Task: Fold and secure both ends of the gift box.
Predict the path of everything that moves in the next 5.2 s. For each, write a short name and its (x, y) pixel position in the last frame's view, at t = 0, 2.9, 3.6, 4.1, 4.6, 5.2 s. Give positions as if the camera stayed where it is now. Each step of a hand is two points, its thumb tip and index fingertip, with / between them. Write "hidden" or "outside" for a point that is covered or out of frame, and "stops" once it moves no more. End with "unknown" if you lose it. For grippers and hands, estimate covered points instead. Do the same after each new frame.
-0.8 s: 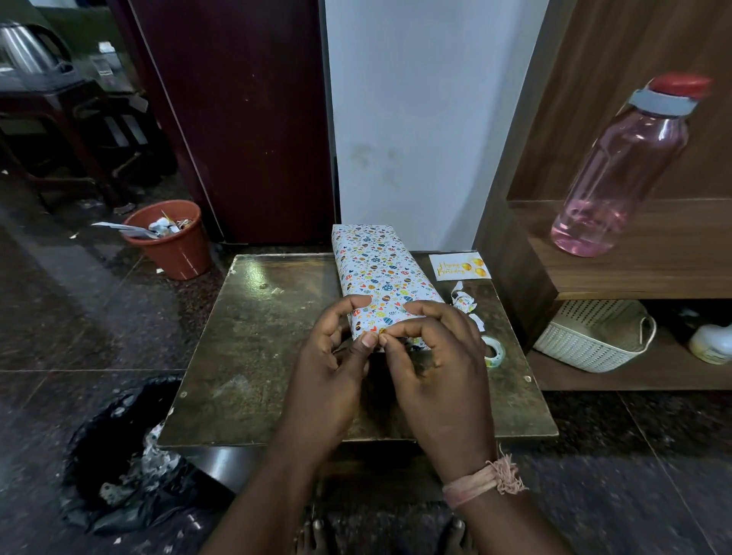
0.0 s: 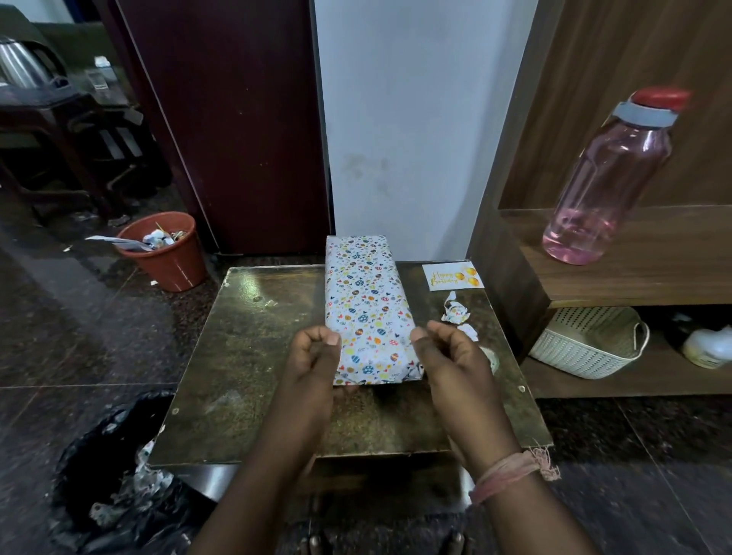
gift box wrapped in patterned paper: (367, 307) (369, 307) (364, 321) (361, 330) (354, 350) (330, 339)
left hand: (342, 334)/(341, 338) (330, 332)/(328, 286) unknown
right hand: (412, 331)/(419, 319) (414, 332)/(400, 279) unknown

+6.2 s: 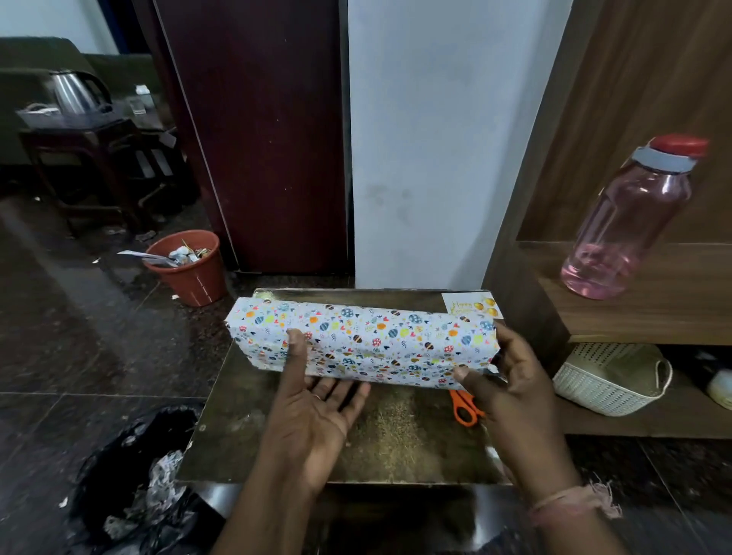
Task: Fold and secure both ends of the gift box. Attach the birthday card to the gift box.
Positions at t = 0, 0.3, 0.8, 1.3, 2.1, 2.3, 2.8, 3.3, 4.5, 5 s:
gift box wrapped in patterned paper: (364, 341) (333, 368) (322, 360) (340, 367) (326, 359) (332, 358) (345, 360) (365, 373) (391, 374) (377, 377)
white birthday card with gold balloons: (472, 304) (472, 304) (472, 304) (472, 304) (472, 304) (472, 304) (472, 304) (472, 304) (469, 301) (414, 332)
orange-handled scissors: (463, 404) (463, 404) hidden hidden (469, 384) (461, 392) (482, 383) (507, 337) (502, 355) (502, 355)
left hand: (307, 329)/(323, 345) (318, 352)/(325, 349) (320, 360)/(315, 352) (354, 373)/(354, 372) (336, 369)/(334, 370) (338, 370)/(337, 373) (353, 373)/(351, 375) (386, 390)/(379, 448) (326, 380)/(293, 350) (317, 381)/(302, 356)
right hand: (456, 374)/(475, 325) (459, 399)/(436, 401) (446, 399)/(433, 385) (440, 370)/(442, 354) (471, 400)/(456, 377) (456, 405)/(452, 375) (472, 390)/(480, 398) (498, 322)/(507, 337) (485, 307)/(498, 308) (442, 339)/(443, 343)

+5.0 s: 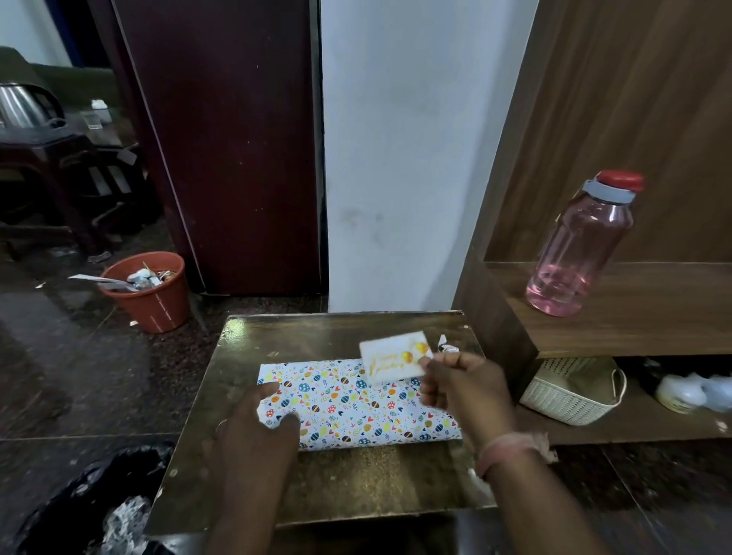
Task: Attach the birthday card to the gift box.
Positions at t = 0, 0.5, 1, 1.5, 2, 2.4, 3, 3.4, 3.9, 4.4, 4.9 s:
gift box wrapped in patterned paper: (360, 405) (366, 401) (364, 415) stops
white birthday card with gold balloons: (396, 357) (362, 390) (357, 401) (354, 412) (371, 408) (371, 410) (372, 409) (373, 410) (377, 411) (385, 408) (391, 400)
small roll of clear tape: (500, 409) (500, 409) (500, 409) (500, 409) (500, 409) (500, 409) (500, 409) (500, 409) (493, 407) (495, 411) (462, 373)
left hand: (299, 413)/(283, 387) (324, 398)/(283, 380) (291, 399)/(274, 387) (309, 418)/(310, 383) (337, 426)/(339, 386) (334, 421)/(337, 391) (330, 422)/(336, 392) (334, 421)/(338, 392) (328, 404)/(332, 378) (334, 405)/(344, 383) (355, 401)/(369, 384)
right hand: (423, 363)/(424, 367) (394, 386)/(415, 382) (431, 387)/(448, 383) (428, 421)/(438, 408) (412, 417)/(429, 403) (396, 427)/(405, 408) (397, 424)/(406, 420) (397, 423)/(406, 418) (487, 422)/(494, 388) (485, 426)/(497, 407) (444, 379)/(456, 366)

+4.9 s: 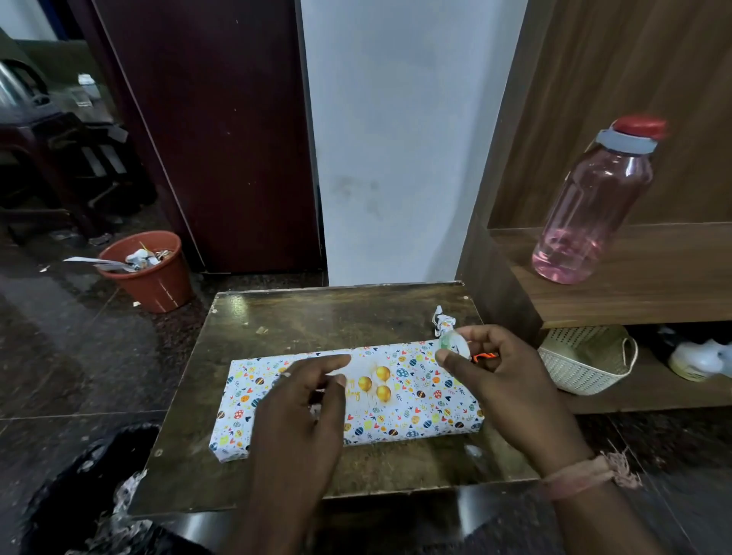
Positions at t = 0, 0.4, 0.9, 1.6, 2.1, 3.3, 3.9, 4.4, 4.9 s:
orange-handled scissors: (484, 356) (484, 356) (484, 356) (484, 356) (484, 356) (477, 347) (481, 358) (398, 340) (377, 401)
small roll of clear tape: (454, 347) (376, 365) (366, 374) (368, 396) (369, 413) (342, 426) (329, 427) (321, 423) (309, 415)
left hand: (339, 378)/(353, 361) (393, 397)/(372, 341) (381, 398)/(362, 351) (367, 383)/(360, 391) (383, 395)/(385, 356) (370, 398)/(390, 356) (363, 399)/(381, 356) (356, 397)/(371, 350) (339, 388)/(359, 344)
right hand: (436, 354)/(450, 340) (374, 373)/(381, 353) (388, 361)/(381, 363) (378, 361)/(379, 361) (390, 347)/(392, 355) (487, 351)/(480, 341) (491, 368)/(498, 384) (414, 356)/(407, 374) (384, 441)/(380, 447)

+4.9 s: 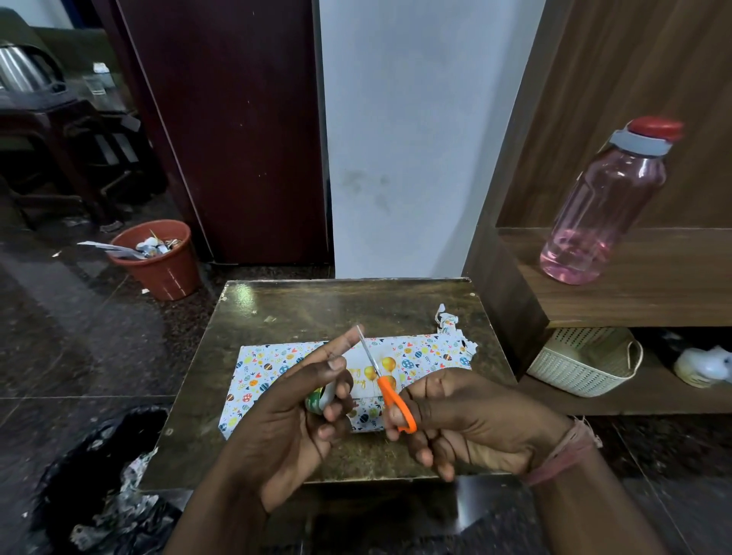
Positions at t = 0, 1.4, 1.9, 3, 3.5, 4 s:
orange-handled scissors: (385, 387) (386, 397) (500, 343) (481, 371) stops
small roll of clear tape: (320, 397) (328, 410) (337, 410) (350, 399) (349, 393) (331, 377)
cut piece of clear tape: hidden hidden (351, 342) (353, 335) (354, 335) (326, 319)
left hand: (349, 373)/(368, 333) (361, 394)/(388, 350) (368, 389)/(377, 335) (385, 416)/(373, 328) (384, 413)/(372, 331) (366, 394)/(346, 309)
right hand: (391, 426)/(386, 433) (392, 430)/(389, 437) (489, 360)/(514, 398) (358, 390)/(358, 391) (362, 377)/(362, 391) (350, 385)/(349, 382)

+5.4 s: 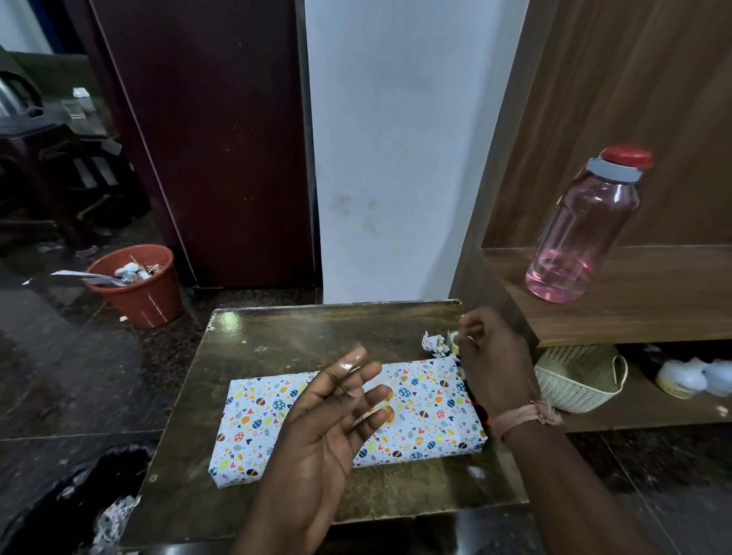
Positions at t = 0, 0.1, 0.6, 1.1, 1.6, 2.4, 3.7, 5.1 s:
small roll of clear tape: (455, 342) (456, 343) (460, 345) (460, 345) (460, 345) (460, 345) (458, 344) (379, 397)
cut piece of clear tape: (347, 365) (351, 369) (391, 388) (402, 404) (371, 421) (360, 437) hidden hidden
left hand: (368, 397)/(367, 357) (363, 399)/(372, 358) (387, 427)/(403, 392) (317, 399)/(334, 369) (341, 418)/(346, 393) (347, 415)/(346, 401) (352, 407)/(356, 399) (398, 410)/(387, 363)
right hand: (464, 335)/(460, 328) (441, 334)/(436, 337) (395, 377)/(394, 380) (399, 385)/(398, 394) (388, 423)/(378, 427) (377, 423)/(369, 421) (460, 359)/(459, 364) (389, 410)/(382, 407)

